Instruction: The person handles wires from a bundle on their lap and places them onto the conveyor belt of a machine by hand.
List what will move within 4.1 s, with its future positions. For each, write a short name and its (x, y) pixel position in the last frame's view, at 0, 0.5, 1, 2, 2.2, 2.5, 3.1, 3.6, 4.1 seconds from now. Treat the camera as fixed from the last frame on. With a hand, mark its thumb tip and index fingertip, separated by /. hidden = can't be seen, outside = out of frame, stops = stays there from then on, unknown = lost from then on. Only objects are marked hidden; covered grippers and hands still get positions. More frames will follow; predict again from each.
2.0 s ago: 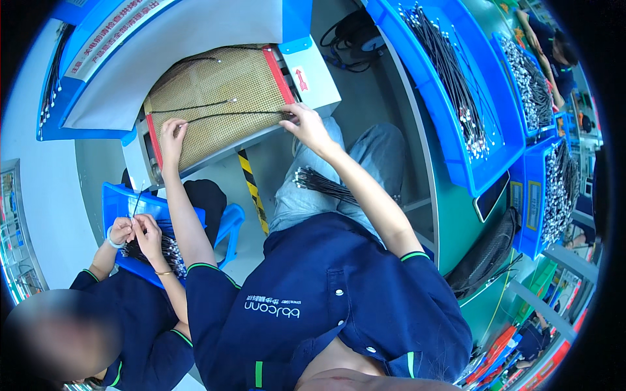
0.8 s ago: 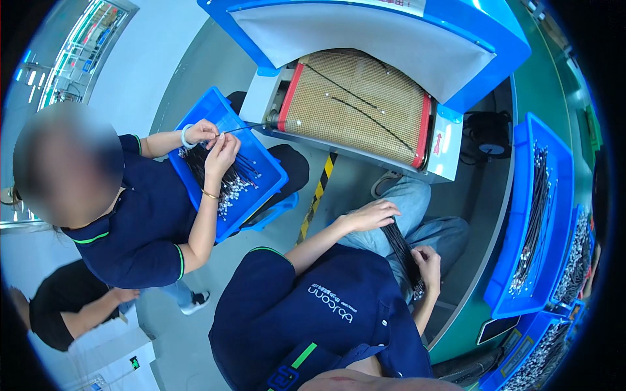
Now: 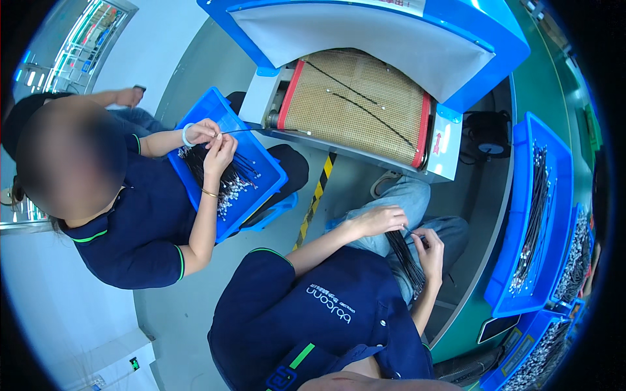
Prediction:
black wire with metal terminals: (412, 235) (418, 229) (437, 227) (444, 229) (443, 227) (439, 213) (441, 211) (438, 211) (432, 203)
left hand: (403, 232)/(404, 223) (400, 230)/(402, 223) (395, 222)/(399, 218) (395, 222)/(401, 218) (391, 216)/(395, 211) (363, 188)/(367, 183) (348, 177)/(351, 172) (344, 176)/(347, 172) (341, 167)/(343, 162)
right hand: (413, 234)/(415, 231) (410, 232)/(412, 229) (414, 234)/(415, 229) (413, 233)/(415, 228) (416, 234)/(416, 226) (440, 239)/(444, 235) (448, 241)/(452, 238) (443, 242)/(446, 238) (437, 236)/(441, 235)

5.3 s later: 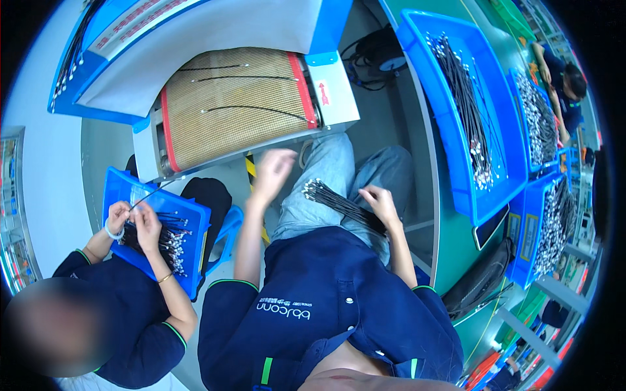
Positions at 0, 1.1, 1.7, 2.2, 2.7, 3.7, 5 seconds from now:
left hand: (288, 159)/(289, 152) (337, 195)/(336, 190) (336, 194)/(334, 190) (345, 189)/(351, 175) outside (396, 359)/outside (423, 351)/(423, 390)
right hand: (361, 189)/(365, 192) (384, 185)/(386, 203) stops

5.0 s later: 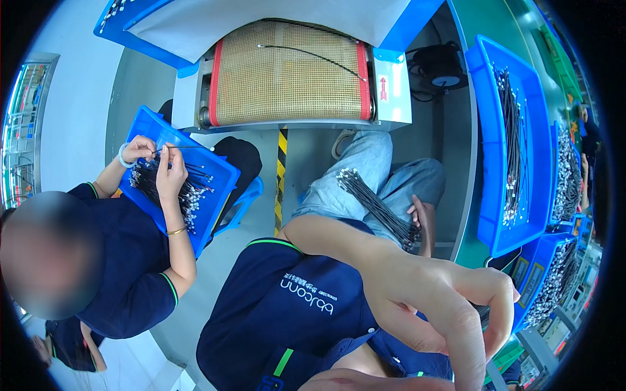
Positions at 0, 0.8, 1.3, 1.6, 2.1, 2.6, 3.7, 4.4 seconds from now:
left hand: (448, 355)/outside (449, 337)/(455, 369) (435, 232)/(449, 234) (391, 197)/(401, 194) (350, 184)/(355, 175) (362, 193)/(362, 188) (371, 199)/(374, 192) (369, 195)/(372, 190)

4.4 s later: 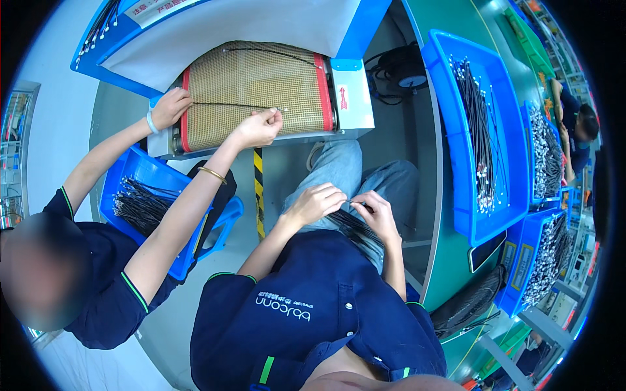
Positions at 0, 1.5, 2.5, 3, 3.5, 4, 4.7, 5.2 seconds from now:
black wire with metal terminals: (349, 202) (344, 178) (335, 177) (328, 174) (277, 110) (274, 105) (302, 93) (302, 93)
left hand: (341, 203)/(343, 197) (285, 172)/(284, 169) (262, 170)/(262, 166) (256, 164)/(256, 159) (226, 102)/(224, 99) (226, 99)/(223, 90) (255, 148)/(267, 177) (318, 187)/(320, 174)
right hand: (354, 204)/(355, 199) (395, 196)/(397, 192) (384, 198)/(389, 195) (379, 195)/(381, 193) (323, 133)/(326, 127) (347, 184)/(348, 174) (356, 220)/(358, 217) (368, 209)/(369, 208)

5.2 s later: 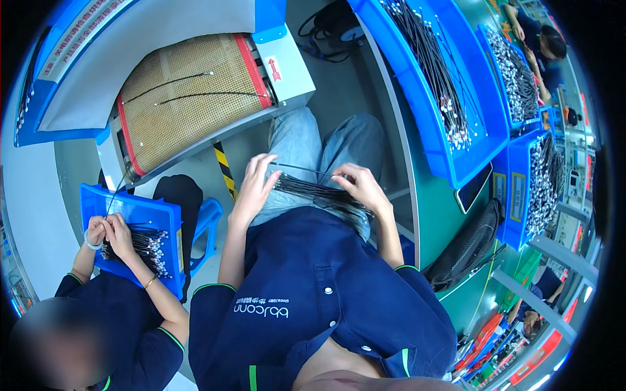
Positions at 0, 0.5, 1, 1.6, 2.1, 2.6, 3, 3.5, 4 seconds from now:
black wire with metal terminals: (317, 172) (312, 173) (310, 171) (308, 171) (307, 171) (292, 155) (291, 156) (287, 159) (284, 161)
left hand: (276, 170)/(274, 156) (281, 176)/(278, 171) (282, 177)/(280, 170) (276, 177)/(277, 172) (275, 175)/(276, 171) (232, 172)/(231, 168) (226, 170)/(225, 166) (221, 170)/(220, 166) (218, 170)/(216, 166)
right hand: (335, 178)/(336, 176) (315, 176)/(312, 169) (316, 174)/(313, 168) (315, 174)/(313, 169) (316, 174)/(313, 168) (349, 159)/(350, 154) (353, 157)/(354, 150) (351, 163)/(351, 158) (350, 165)/(348, 162)

